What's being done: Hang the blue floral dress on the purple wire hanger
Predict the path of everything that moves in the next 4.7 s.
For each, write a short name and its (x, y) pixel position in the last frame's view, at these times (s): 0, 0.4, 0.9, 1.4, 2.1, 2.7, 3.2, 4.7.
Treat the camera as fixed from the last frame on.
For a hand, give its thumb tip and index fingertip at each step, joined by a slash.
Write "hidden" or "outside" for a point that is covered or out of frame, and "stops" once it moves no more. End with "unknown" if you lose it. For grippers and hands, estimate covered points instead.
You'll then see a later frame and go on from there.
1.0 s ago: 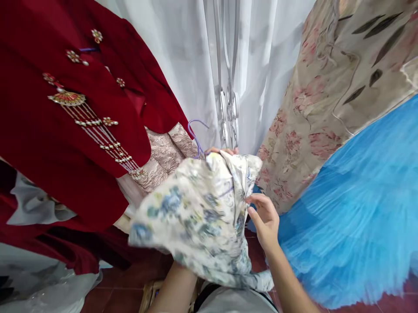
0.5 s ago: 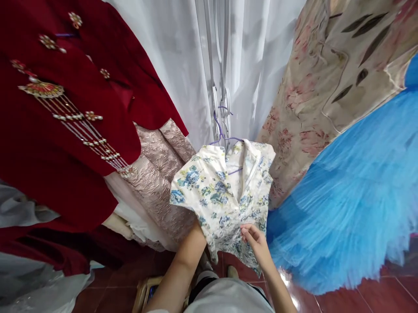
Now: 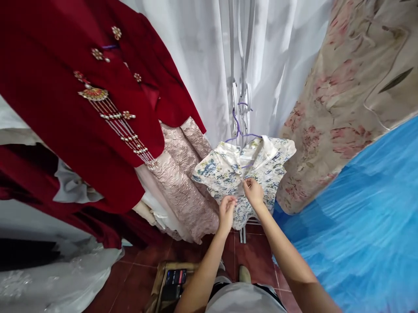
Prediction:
blue floral dress: (242, 176) (240, 174) (238, 173) (227, 176) (233, 173) (236, 179) (234, 181) (269, 213)
left hand: (234, 201)/(233, 200) (238, 190)/(236, 188) unknown
right hand: (243, 181)/(244, 182) (240, 179)/(241, 181) (240, 185)/(242, 193) (234, 144)/(234, 151) (233, 156)/(235, 163) (233, 159)/(238, 166) (235, 160)/(237, 166) (295, 160)/(300, 164)

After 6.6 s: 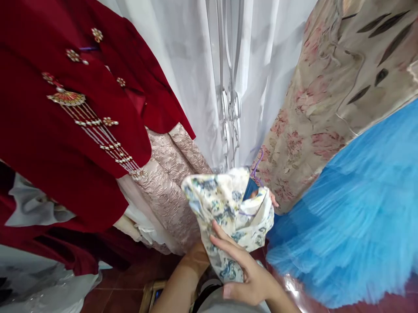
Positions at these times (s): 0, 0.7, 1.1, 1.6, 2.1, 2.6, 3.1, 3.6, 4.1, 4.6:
blue floral dress: (229, 217) (230, 191) (230, 180) (229, 182) (226, 181) (226, 183) (219, 180) (225, 222) (258, 236) (256, 222)
right hand: (222, 305)/(211, 238) (249, 233)/(243, 229) (226, 184)/(227, 188) (229, 195)/(229, 203) (232, 149)/(229, 159) (233, 156)/(234, 165) (225, 197)/(229, 205) (216, 216)/(217, 209) (279, 206)/(276, 211) (285, 177)/(280, 177)

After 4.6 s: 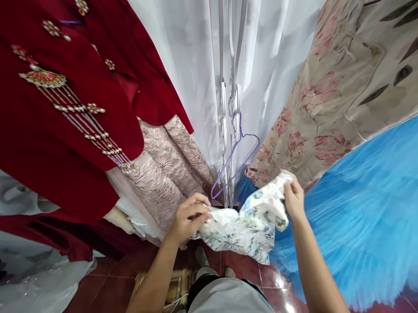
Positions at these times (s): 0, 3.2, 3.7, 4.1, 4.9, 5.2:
blue floral dress: (248, 226) (221, 194) (229, 182) (225, 181) (222, 193) (213, 199)
left hand: (209, 213)/(210, 216) (212, 212)/(215, 214) (220, 222)/(221, 224) (221, 204)/(225, 210) (231, 214)/(230, 225) (210, 170)/(217, 162)
right hand: (283, 181)/(277, 180) (238, 224)/(235, 223) (227, 190)/(230, 192) (220, 207)/(222, 214) (215, 161)/(218, 168) (215, 167)/(220, 177)

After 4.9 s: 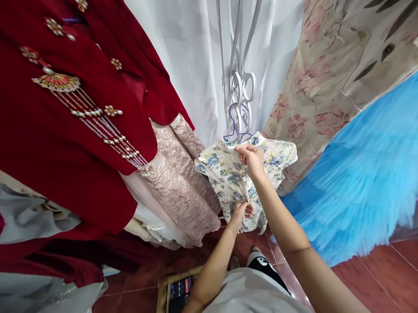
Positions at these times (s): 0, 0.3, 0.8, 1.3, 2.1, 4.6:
blue floral dress: (242, 178) (241, 181) (232, 171) (239, 195) (271, 212) (233, 199)
left hand: (250, 198)/(250, 208) (235, 156)/(239, 148) (204, 127)/(208, 128) (204, 184)/(205, 186) (231, 214)/(228, 210) unknown
right hand: (236, 148)/(239, 154) (238, 152)/(243, 162) (237, 173)/(243, 179) (224, 207)/(223, 188) (313, 174)/(303, 184) (251, 222)/(223, 193)

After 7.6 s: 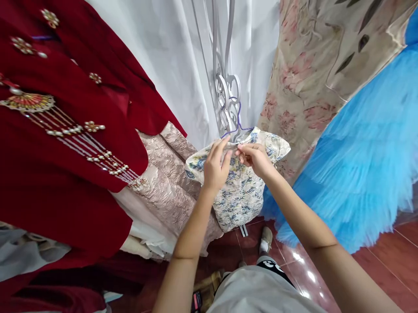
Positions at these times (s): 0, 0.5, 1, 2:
blue floral dress: (236, 181) (234, 175) (228, 178) (267, 216)
left hand: (232, 156)/(235, 151) (222, 135)/(222, 141) (178, 157)/(180, 164) (226, 209)/(227, 210)
right hand: (237, 145)/(237, 154) (227, 157)/(229, 169) (228, 199)/(227, 207) (313, 175)/(310, 175)

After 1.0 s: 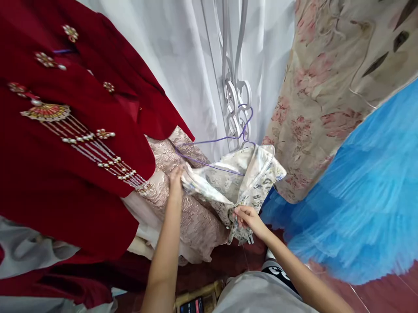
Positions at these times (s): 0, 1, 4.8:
blue floral dress: (235, 187) (277, 233) (247, 180)
left hand: (185, 163)/(187, 170) (232, 220)/(233, 221) (239, 233)/(239, 238)
right hand: (234, 209)/(233, 217) (333, 191)/(329, 190) (255, 195)/(259, 192)

